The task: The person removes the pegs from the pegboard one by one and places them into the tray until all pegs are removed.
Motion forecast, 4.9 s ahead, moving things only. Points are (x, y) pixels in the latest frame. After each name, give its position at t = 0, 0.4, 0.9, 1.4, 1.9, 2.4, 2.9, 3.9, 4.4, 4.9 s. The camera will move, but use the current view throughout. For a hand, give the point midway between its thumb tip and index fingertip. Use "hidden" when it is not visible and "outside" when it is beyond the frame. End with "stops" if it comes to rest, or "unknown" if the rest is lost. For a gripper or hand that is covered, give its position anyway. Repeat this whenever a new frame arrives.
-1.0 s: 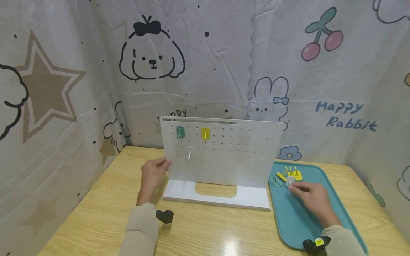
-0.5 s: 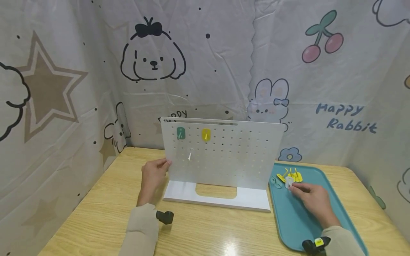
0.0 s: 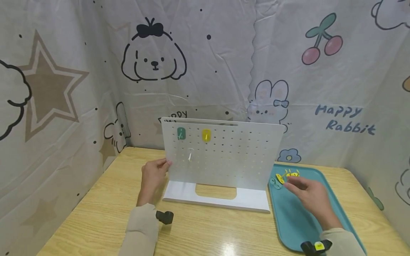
yellow peg hook: (206, 135) (206, 135) (206, 135) (206, 135) (206, 135) (206, 135) (206, 135) (210, 134) (227, 142) (249, 151)
right hand: (282, 178) (274, 173) (262, 167) (246, 160) (230, 153) (217, 148) (205, 143) (208, 142) (225, 150) (247, 158)

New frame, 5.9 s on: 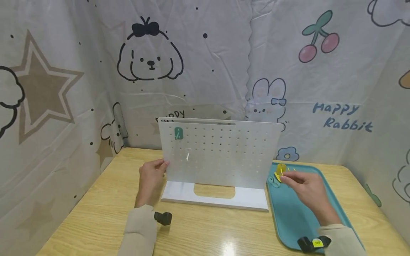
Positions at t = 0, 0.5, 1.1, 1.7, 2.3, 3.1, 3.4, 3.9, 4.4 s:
yellow peg hook: (281, 169) (285, 175) (284, 184) stops
right hand: (278, 174) (281, 180) (281, 186) (285, 182) (276, 173) (250, 166) (240, 165) (225, 164) (210, 161)

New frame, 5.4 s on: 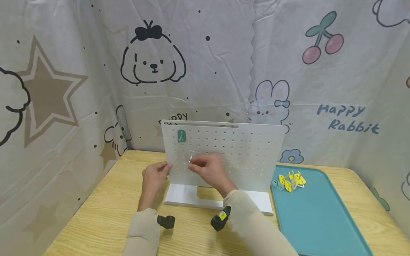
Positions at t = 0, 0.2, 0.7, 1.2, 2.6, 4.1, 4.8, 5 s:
white peg hook: (192, 156) (191, 156) (191, 156) (204, 157) (269, 170) (309, 183) (310, 185) hidden
right hand: (188, 164) (187, 163) (187, 163) (200, 165) (267, 178) (306, 185) (306, 182) (302, 181)

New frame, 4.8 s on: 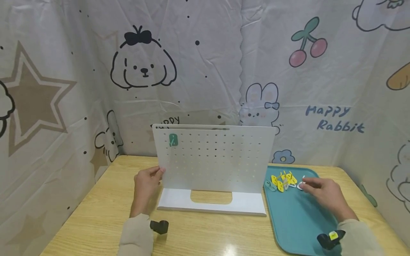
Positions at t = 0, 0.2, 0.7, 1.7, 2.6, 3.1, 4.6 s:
right hand: (297, 182) (293, 181) (280, 174) (235, 162) (196, 154) (179, 148) (176, 147)

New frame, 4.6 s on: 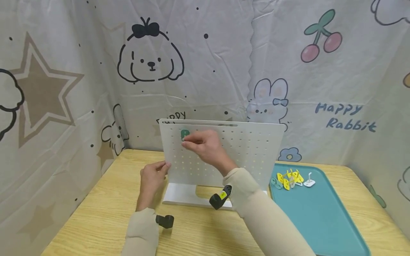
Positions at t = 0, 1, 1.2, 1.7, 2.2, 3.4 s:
green peg hook: (185, 135) (228, 152) (236, 155) (261, 163) (286, 171) (301, 185)
right hand: (183, 143) (227, 161) (236, 164) (260, 170) (284, 175) (299, 185)

